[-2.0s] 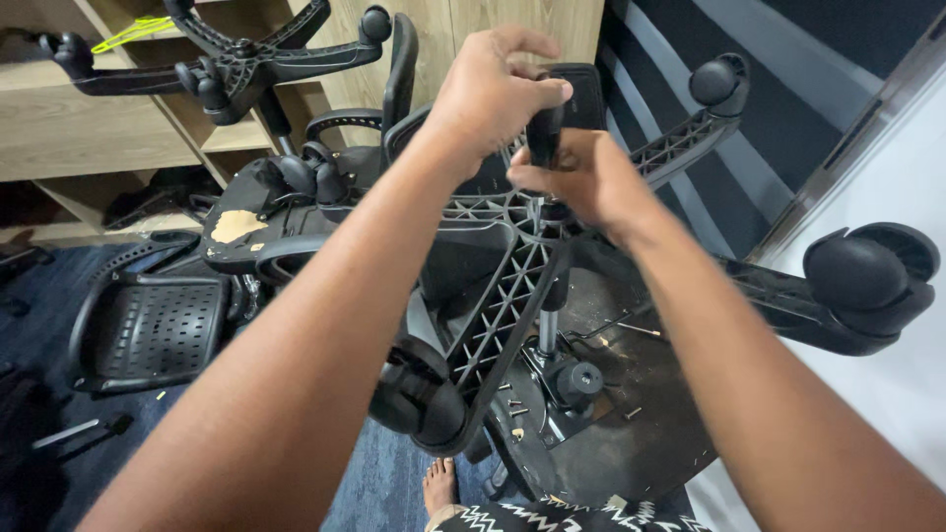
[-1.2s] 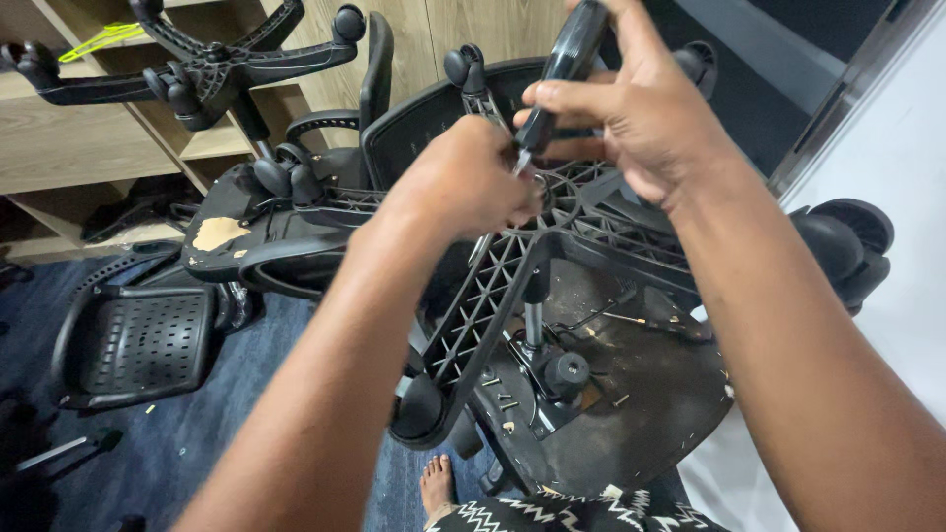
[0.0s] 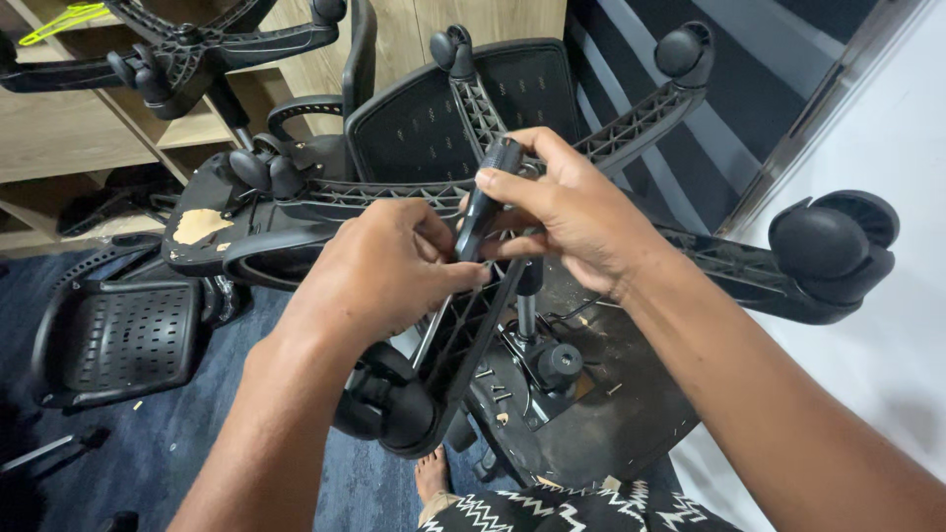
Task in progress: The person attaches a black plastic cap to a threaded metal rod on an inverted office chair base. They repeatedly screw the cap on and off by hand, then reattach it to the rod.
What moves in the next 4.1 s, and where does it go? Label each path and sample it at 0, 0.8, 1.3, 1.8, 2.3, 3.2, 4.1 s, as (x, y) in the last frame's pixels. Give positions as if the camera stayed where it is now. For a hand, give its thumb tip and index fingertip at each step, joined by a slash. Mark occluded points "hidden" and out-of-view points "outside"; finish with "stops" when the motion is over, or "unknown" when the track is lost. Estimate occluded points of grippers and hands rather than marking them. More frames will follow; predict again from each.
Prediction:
black-handled screwdriver: (463, 254) (471, 247) (440, 240) (455, 246) (457, 252) (456, 251) (457, 237)
left hand: (477, 277)/(437, 262) (498, 202)/(507, 198) (453, 220)/(459, 202) (471, 240)/(459, 198) (487, 258)/(480, 234) (480, 254)/(477, 236) (468, 248)/(478, 246)
right hand: (486, 175)/(488, 158) (525, 143)/(488, 131) (505, 125)/(467, 117) (491, 136)/(474, 132) (509, 150)/(483, 145) (514, 132)/(464, 132) (465, 122)/(441, 125)

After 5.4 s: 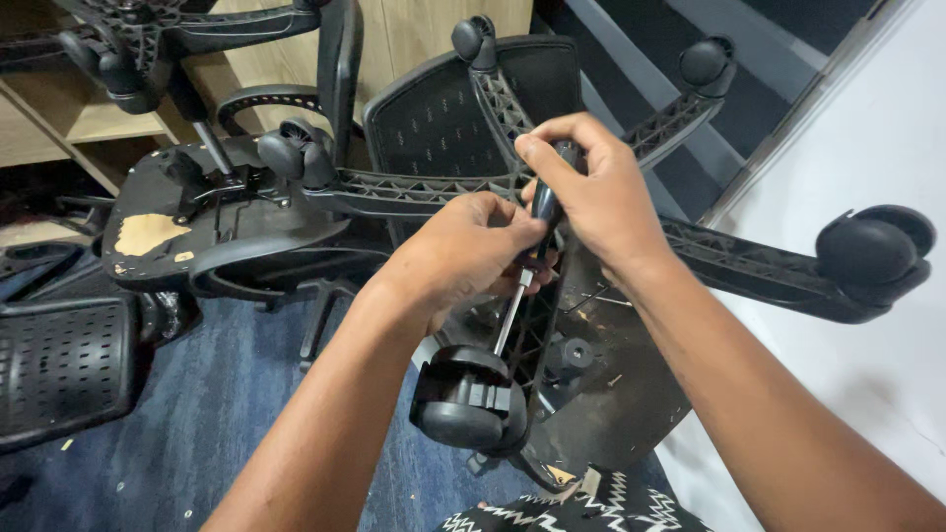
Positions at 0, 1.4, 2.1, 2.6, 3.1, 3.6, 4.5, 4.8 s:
black-handled screwdriver: (535, 248) (501, 238) (496, 254) (499, 249) (501, 253) (499, 245) (491, 229) (495, 230)
left hand: (546, 221)/(541, 231) (493, 209)/(507, 215) (516, 220)/(516, 232) (493, 231)/(506, 237) (498, 230)/(498, 221) (518, 218)/(518, 225) (507, 218)/(500, 221) (494, 212)/(502, 208)
right hand: (524, 143)/(524, 143) (527, 100)/(490, 108) (491, 119)/(472, 139) (529, 117)/(482, 117) (527, 115)/(470, 124) (513, 113)/(479, 130) (492, 120)/(493, 136) (531, 105)/(490, 112)

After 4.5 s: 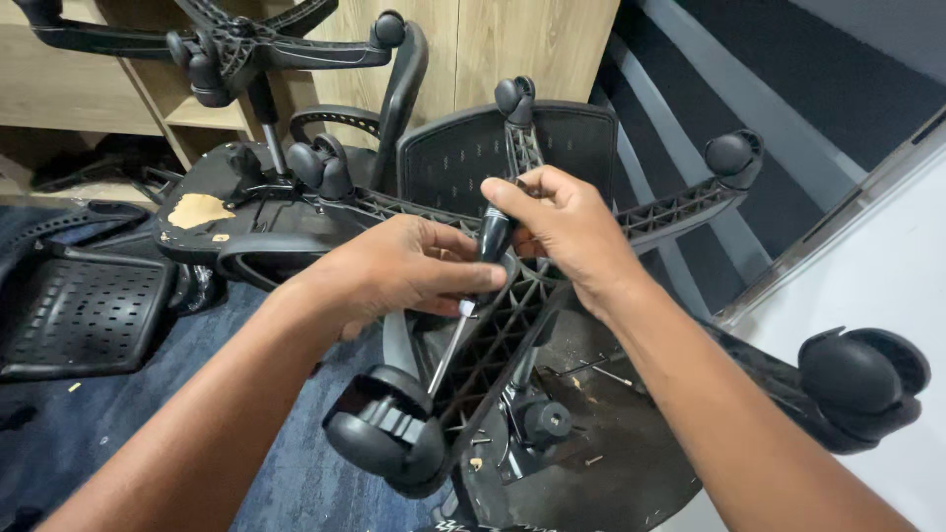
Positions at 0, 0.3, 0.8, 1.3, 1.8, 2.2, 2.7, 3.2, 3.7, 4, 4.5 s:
black-handled screwdriver: (476, 284) (474, 286) (477, 295) (488, 303) (485, 299) (477, 297) (472, 292) (476, 287) (476, 289) (481, 296) (483, 299)
left hand: (489, 278)/(488, 278) (472, 270)/(488, 267) (479, 267)/(501, 271) (499, 288)/(510, 295) (493, 300)/(489, 297) (489, 263)/(513, 287) (469, 269)/(501, 282) (470, 266)/(514, 277) (474, 268)/(514, 279) (483, 300)/(476, 304) (487, 311)/(464, 313)
right hand: (494, 186)/(497, 200) (525, 182)/(492, 180) (529, 175)/(478, 168) (521, 195)/(497, 205) (509, 191)/(492, 204) (506, 180)/(487, 185) (506, 183)/(485, 178) (530, 176)/(490, 160) (537, 188)/(497, 173) (506, 188)/(507, 197) (508, 192)/(499, 201)

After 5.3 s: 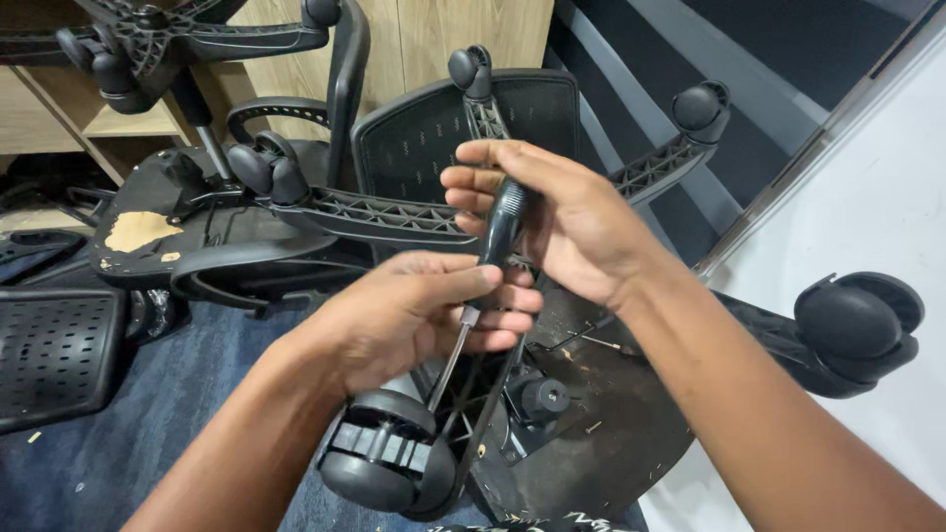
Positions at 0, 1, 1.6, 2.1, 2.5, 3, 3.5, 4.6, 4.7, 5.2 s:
black-handled screwdriver: (482, 290) (467, 276) (470, 288) (463, 281) (467, 283) (473, 285) (467, 277) (478, 283) (473, 284) (461, 277)
left hand: (497, 264)/(528, 280) (490, 278)/(477, 300) (493, 279)/(484, 286) (484, 274)/(484, 287) (483, 246)/(500, 266) (482, 262)/(502, 272) (467, 247)/(501, 255) (477, 269)/(512, 277) (470, 269)/(497, 280) (448, 267)/(489, 260)
right hand: (508, 144)/(463, 148) (481, 158)/(464, 164) (490, 161)/(469, 170) (485, 161)/(467, 164) (501, 166)/(474, 165) (510, 163)/(468, 146) (515, 152)/(467, 140) (533, 160)/(474, 144) (513, 161)/(469, 155) (516, 151)/(470, 157)

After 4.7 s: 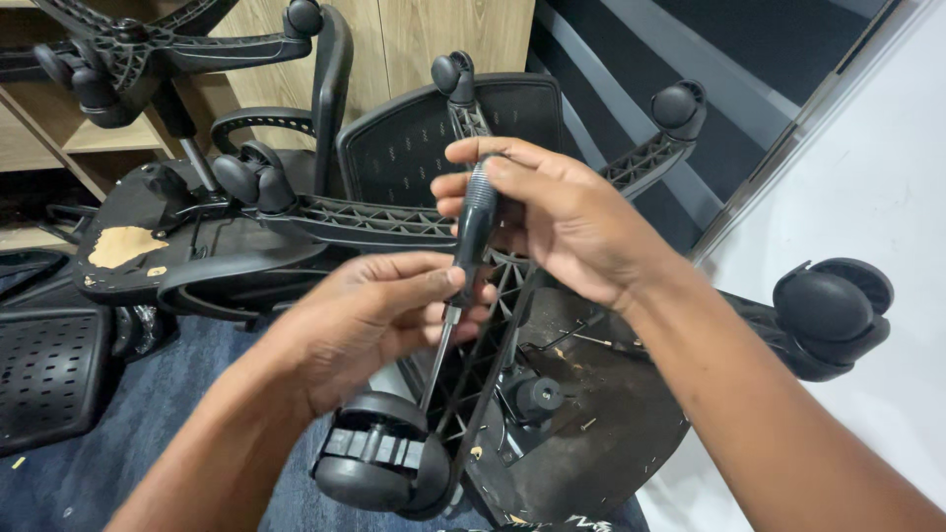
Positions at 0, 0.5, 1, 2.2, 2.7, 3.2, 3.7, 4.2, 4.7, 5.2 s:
left hand: (457, 267)/(485, 278) (435, 266)/(476, 259) (464, 271)/(503, 269) (468, 261)/(495, 270) (471, 278)/(508, 267) (470, 273)/(505, 272) (476, 282)/(507, 284) (476, 272)/(496, 279) (481, 291)/(485, 295) (480, 302)/(475, 303)
right hand: (494, 160)/(452, 156) (497, 151)/(453, 158) (503, 168)/(455, 154) (507, 172)/(470, 145) (516, 166)/(470, 148) (516, 170)/(465, 145) (507, 171)/(474, 159) (497, 176)/(474, 173) (481, 183)/(483, 185) (493, 182)/(495, 188)

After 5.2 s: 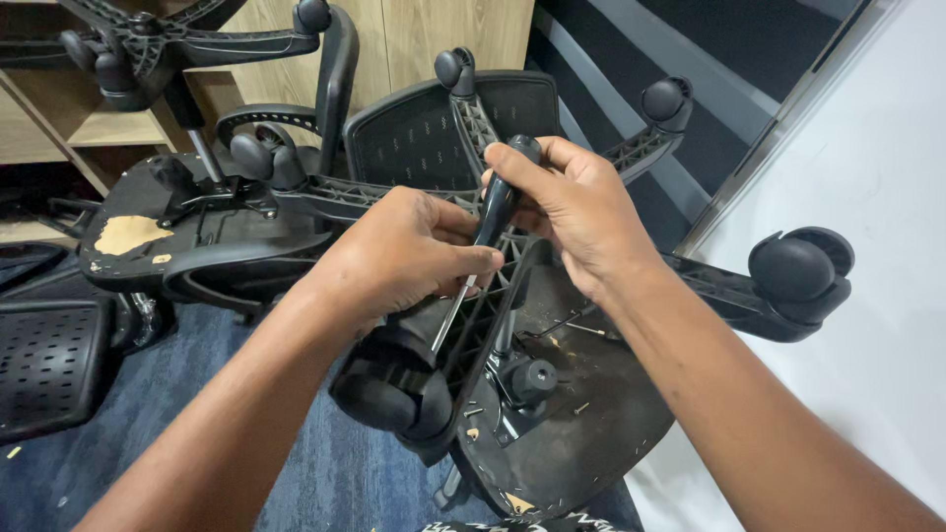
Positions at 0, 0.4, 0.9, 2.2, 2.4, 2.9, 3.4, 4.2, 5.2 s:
left hand: (482, 267)/(476, 271) (481, 234)/(494, 250) (470, 229)/(494, 239) (473, 238)/(477, 249) (479, 237)/(502, 243) (471, 230)/(486, 235) (488, 259)/(480, 265) (475, 236)/(489, 240) (486, 238)/(513, 244)
right hand: (496, 151)/(497, 161) (502, 156)/(493, 157) (514, 157)/(485, 141) (474, 152)/(475, 155) (476, 140)/(462, 156) (463, 146)/(462, 149) (471, 164)/(481, 165) (504, 155)/(488, 141) (511, 144)/(478, 132)

